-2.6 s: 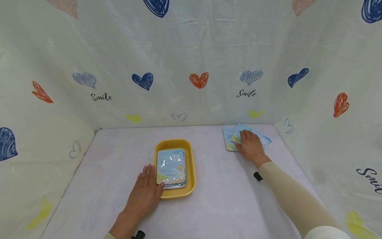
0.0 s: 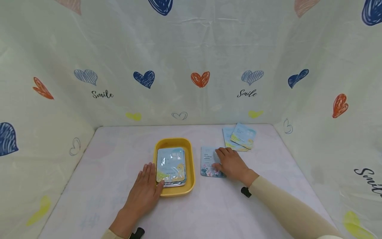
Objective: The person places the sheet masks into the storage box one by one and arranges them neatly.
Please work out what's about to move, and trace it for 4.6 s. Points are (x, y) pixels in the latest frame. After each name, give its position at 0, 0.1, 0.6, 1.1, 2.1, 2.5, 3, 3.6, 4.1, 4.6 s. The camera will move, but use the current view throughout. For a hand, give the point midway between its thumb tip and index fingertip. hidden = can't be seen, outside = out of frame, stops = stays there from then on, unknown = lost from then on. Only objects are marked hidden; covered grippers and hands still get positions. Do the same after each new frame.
blue sheet mask packet with pink flowers: (213, 162) (214, 162) (213, 162) (213, 162) (212, 159) (210, 159) (210, 160) (212, 153) (210, 148) (197, 150)
right hand: (213, 160) (215, 156) (215, 154) (216, 157) (215, 146) (213, 150) (213, 149) (216, 144) (215, 138) (200, 141)

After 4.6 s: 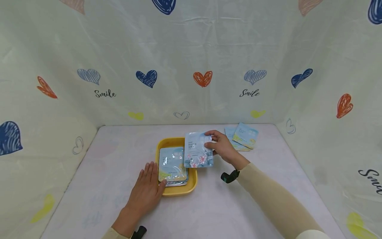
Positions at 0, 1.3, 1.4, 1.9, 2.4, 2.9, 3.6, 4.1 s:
blue sheet mask packet with pink flowers: (199, 150) (173, 162) (172, 163) stops
right hand: (202, 140) (174, 151) (174, 151) (173, 153) (178, 151) (182, 149) (203, 139) (226, 137)

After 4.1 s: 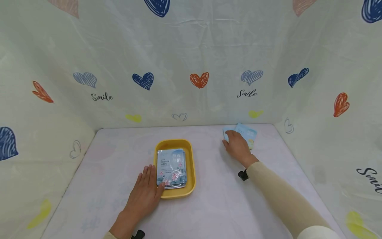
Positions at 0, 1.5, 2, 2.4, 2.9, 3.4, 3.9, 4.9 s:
blue and yellow sheet mask packet: (245, 135) (238, 147) (225, 160) (225, 161) (223, 161) (222, 159) (225, 158) (220, 166)
right hand: (224, 138) (225, 163) (214, 179) (225, 155) (226, 156) (225, 151) (226, 145) (222, 157)

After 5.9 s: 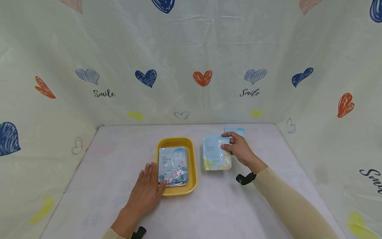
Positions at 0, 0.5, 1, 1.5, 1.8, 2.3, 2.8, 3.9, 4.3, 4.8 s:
blue and yellow sheet mask packet: (217, 153) (198, 150) (178, 157) (172, 163) stops
blue and yellow sheet mask packet: (236, 137) (236, 137) (236, 137) (236, 137) (236, 137) (236, 137) (236, 137) (237, 139) (234, 145) (229, 157)
right hand: (220, 142) (202, 139) (180, 146) (173, 153) (175, 152) (179, 148) (200, 139) (236, 146) (233, 155) (227, 169)

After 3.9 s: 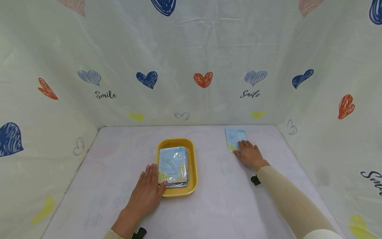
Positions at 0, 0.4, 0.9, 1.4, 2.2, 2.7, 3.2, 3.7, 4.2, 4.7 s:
blue and yellow sheet mask packet: (238, 140) (235, 146) (229, 158) (227, 165) (227, 164) (228, 161) (228, 159) (227, 160) (223, 156) (217, 151)
right hand: (236, 147) (233, 156) (227, 170) (232, 159) (230, 160) (231, 152) (234, 150) (234, 151) (230, 147) (224, 141)

